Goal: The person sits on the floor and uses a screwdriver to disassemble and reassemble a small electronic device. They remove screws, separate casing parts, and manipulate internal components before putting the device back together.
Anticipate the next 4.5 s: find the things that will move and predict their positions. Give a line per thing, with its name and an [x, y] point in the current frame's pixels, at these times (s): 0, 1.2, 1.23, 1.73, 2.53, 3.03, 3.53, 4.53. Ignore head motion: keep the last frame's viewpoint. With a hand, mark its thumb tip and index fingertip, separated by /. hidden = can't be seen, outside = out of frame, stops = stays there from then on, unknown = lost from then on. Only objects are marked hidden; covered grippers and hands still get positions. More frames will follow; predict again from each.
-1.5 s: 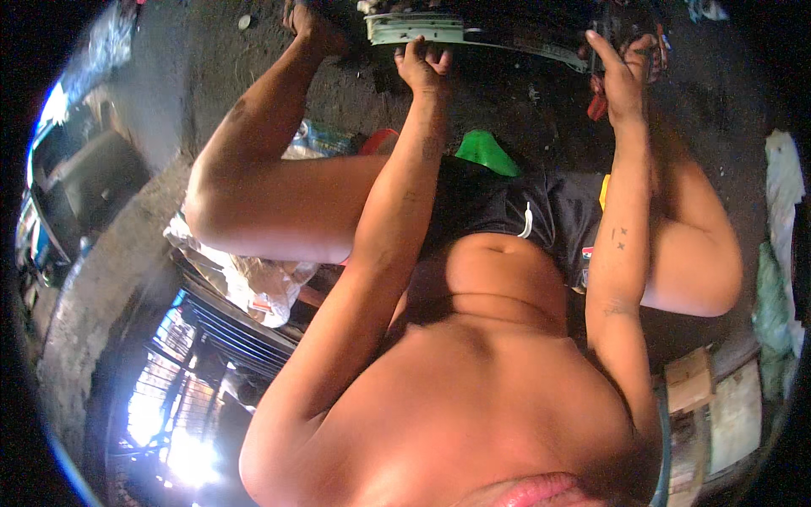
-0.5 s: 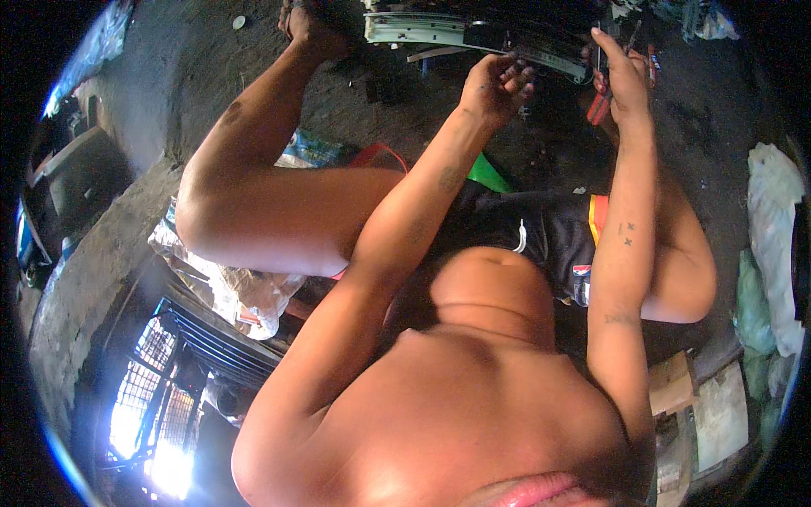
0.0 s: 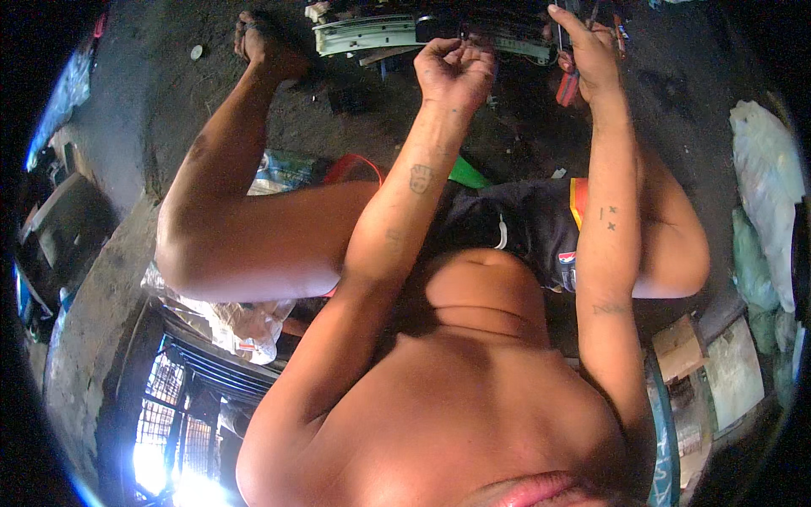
red-handled screwdriver: [573, 74] [562, 55] [560, 56] [565, 45] [561, 105] [590, 39] [585, 16] [551, 71]
black and metal printer chassis: [437, 19] [433, 5] [433, 3] [431, 6] [430, 1] [421, 0] outside outside
left hand: [443, 41]/[456, 39] [458, 27]/outside [455, 27]/outside [444, 18]/outside [430, 27]/outside [428, 34]/outside outside outside
right hand: [556, 6]/[556, 25] outside/[550, 7] outside/[549, 6] outside [555, 73]/[538, 80] outside outside [540, 81]/[547, 61]

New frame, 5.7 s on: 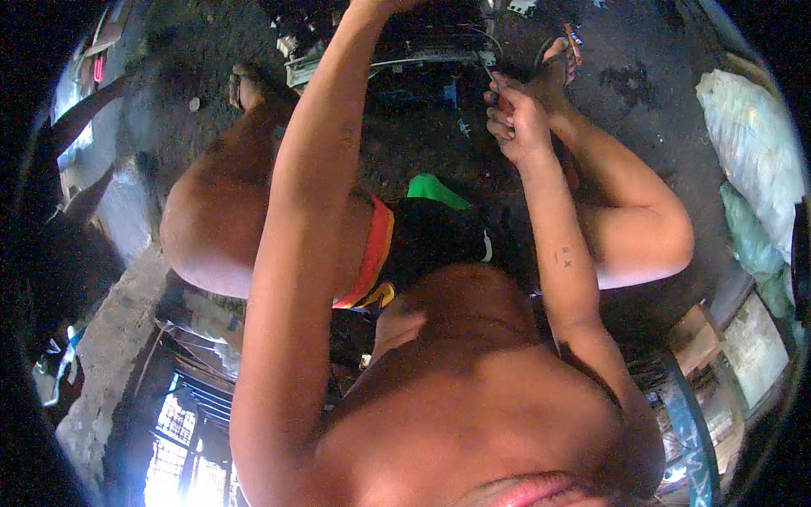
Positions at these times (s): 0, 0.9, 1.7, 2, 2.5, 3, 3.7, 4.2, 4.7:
red-handled screwdriver: [499, 91] [475, 70] [492, 92] [519, 96] [508, 86] [515, 87] [497, 99] [508, 118] [551, 58]
black and metal printer chassis: [399, 35] [384, 35] [405, 30] [403, 33] [399, 39] [400, 46] [397, 42] [402, 51] [402, 58]
left hand: outside [429, 1]/outside outside outside [451, 2]/outside [458, 10]/outside outside [452, 20]/outside [460, 9]/outside
right hand: [494, 84]/[491, 78] [467, 99]/[480, 85] [482, 98]/[490, 87] [510, 108]/[516, 92] [508, 95]/[509, 83] [510, 88]/[512, 78] [492, 109]/[496, 88] [507, 136]/[509, 110] [552, 65]/[558, 49]

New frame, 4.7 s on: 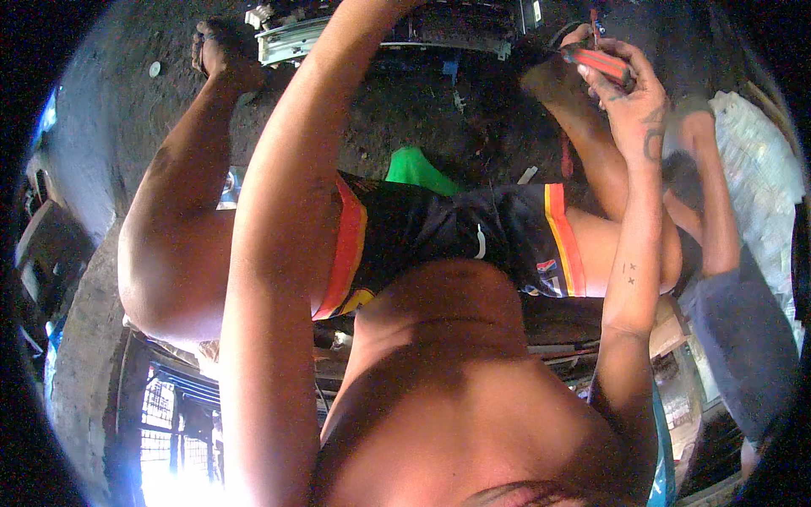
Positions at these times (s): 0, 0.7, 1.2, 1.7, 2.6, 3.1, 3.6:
red-handled screwdriver: [585, 57] [577, 21] [574, 19] [572, 19] [565, 30] [583, 42] [583, 41]
black and metal printer chassis: [403, 23] [415, 19] [412, 18] [419, 18] [417, 8] [405, 17] [412, 8]
right hand: [586, 66]/[596, 49] [568, 19]/[586, 14] [559, 18]/[577, 16] [569, 23]/[587, 16] [548, 21]/[570, 41] [577, 53]/[568, 23] [584, 49]/[583, 35]

